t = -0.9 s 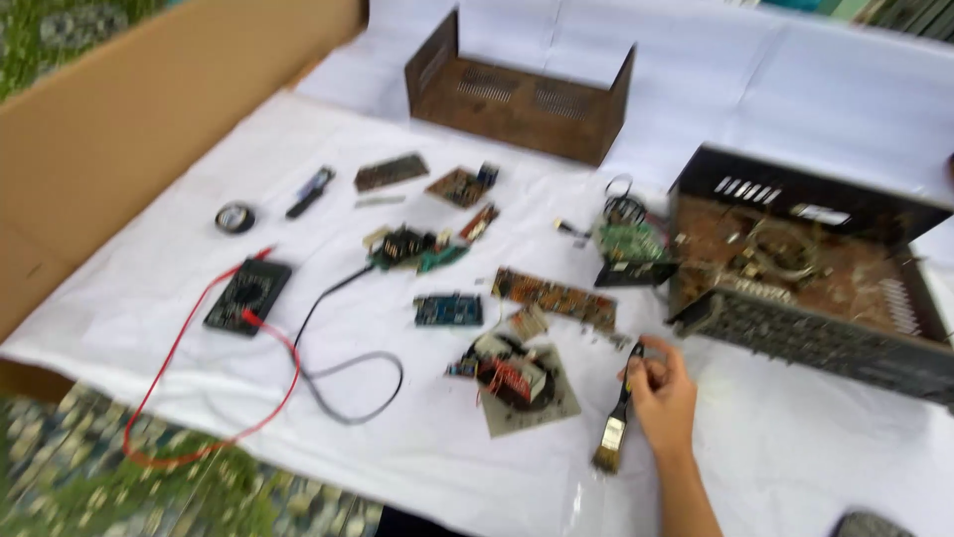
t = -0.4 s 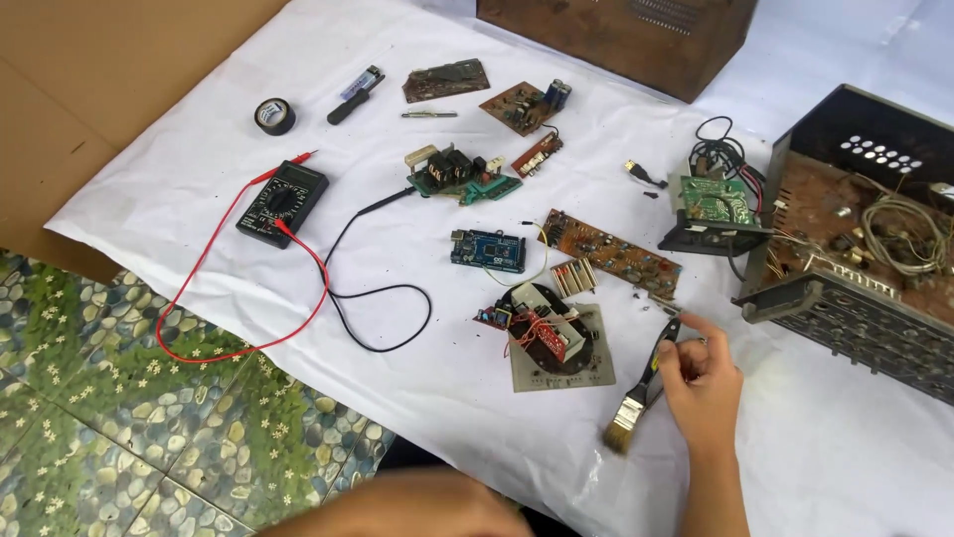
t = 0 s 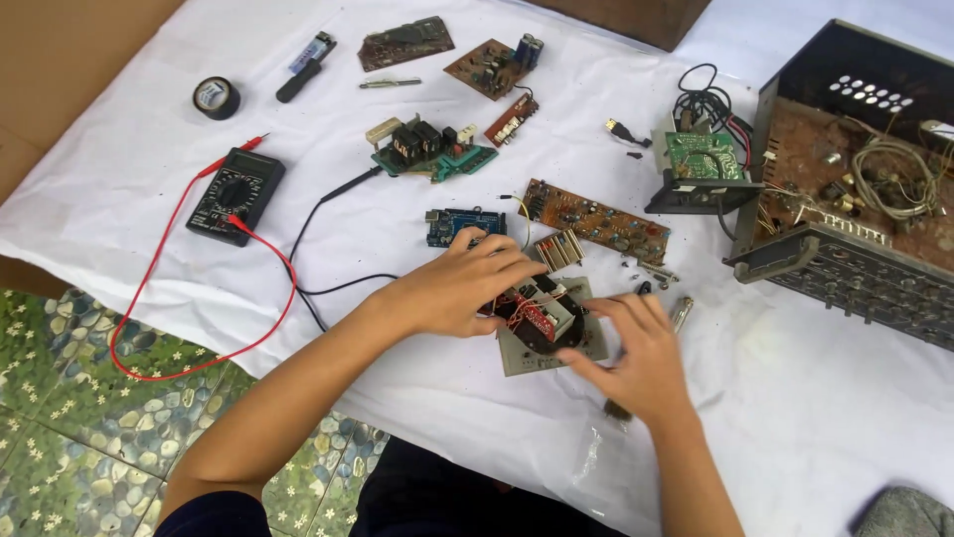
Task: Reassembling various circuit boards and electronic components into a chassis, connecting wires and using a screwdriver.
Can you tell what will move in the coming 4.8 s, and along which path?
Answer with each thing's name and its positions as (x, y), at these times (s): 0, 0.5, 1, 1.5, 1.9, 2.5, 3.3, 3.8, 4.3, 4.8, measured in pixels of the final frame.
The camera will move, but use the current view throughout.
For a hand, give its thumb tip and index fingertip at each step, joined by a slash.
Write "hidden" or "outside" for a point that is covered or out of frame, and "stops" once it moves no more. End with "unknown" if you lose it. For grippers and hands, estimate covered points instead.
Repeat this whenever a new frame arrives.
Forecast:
round black plate with red circuit boards: (537, 316) (541, 298) (526, 311) (526, 311) (526, 311) (527, 307) (530, 292) (644, 174) (627, 151) (596, 113)
left hand: (499, 322)/(537, 273) (468, 304)/(467, 215) (437, 338)/(435, 360) (423, 332)/(437, 354) (415, 331)/(432, 355) (409, 326)/(429, 351) (403, 321)/(426, 349) (397, 321)/(419, 355) stops
right hand: (555, 351)/(581, 308) (576, 322)/(590, 311) (699, 300)/(679, 322) (669, 300)/(664, 296) (622, 311)/(619, 313) (550, 349)/(584, 312) (561, 322)/(584, 299) (670, 223)/(676, 222) (647, 198)/(641, 200) (605, 152)/(605, 160)

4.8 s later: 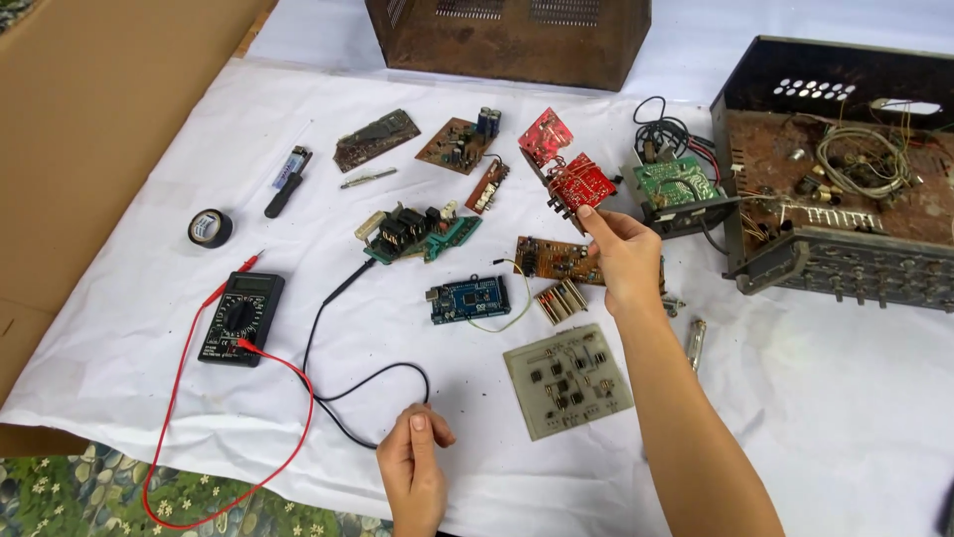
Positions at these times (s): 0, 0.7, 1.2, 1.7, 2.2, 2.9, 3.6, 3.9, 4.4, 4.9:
round black plate with red circuit boards: (565, 169) (548, 203) stops
green circuit board module with black panel and heatsink: (678, 195) (678, 195) (678, 195) (678, 195) (672, 192) (663, 174) (620, 311) (610, 333) (647, 385) (691, 432)
left hand: (416, 415)/(445, 441) (423, 412)/(452, 436) (407, 414)/(428, 423) unknown
right hand: (582, 209)/(585, 214) (744, 249)/(722, 304) (903, 327)/(918, 323) (792, 269)/(801, 271) (692, 222)/(708, 207) (690, 163)/(698, 155) (616, 376)/(645, 375) (604, 403)/(621, 406) (663, 468)/(676, 469) (669, 514)/(700, 525)

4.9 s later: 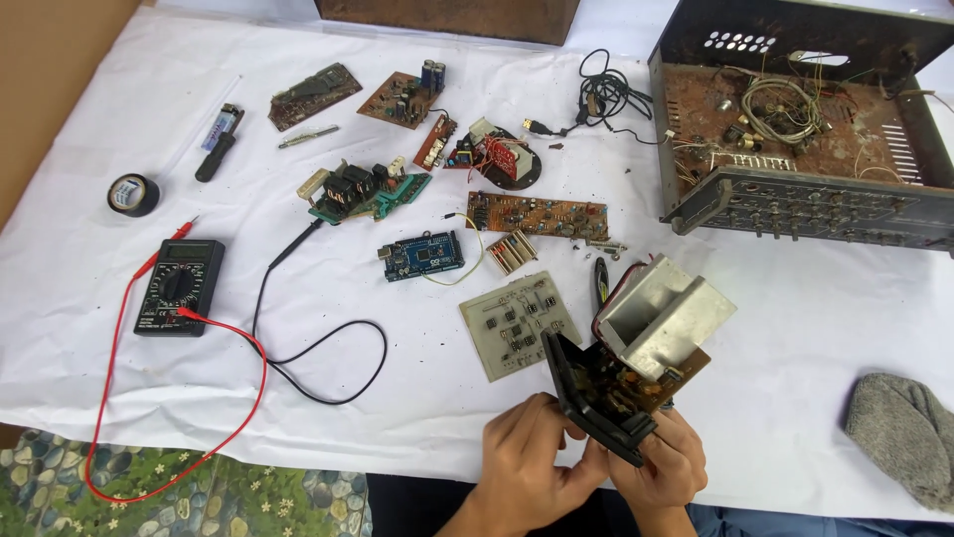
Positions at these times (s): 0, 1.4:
green circuit board module with black panel and heatsink: (634, 355) (701, 371)
left hand: (597, 428)/(570, 440) (645, 512)/(640, 497)
right hand: (616, 427)/(642, 432) (683, 443)/(714, 439)

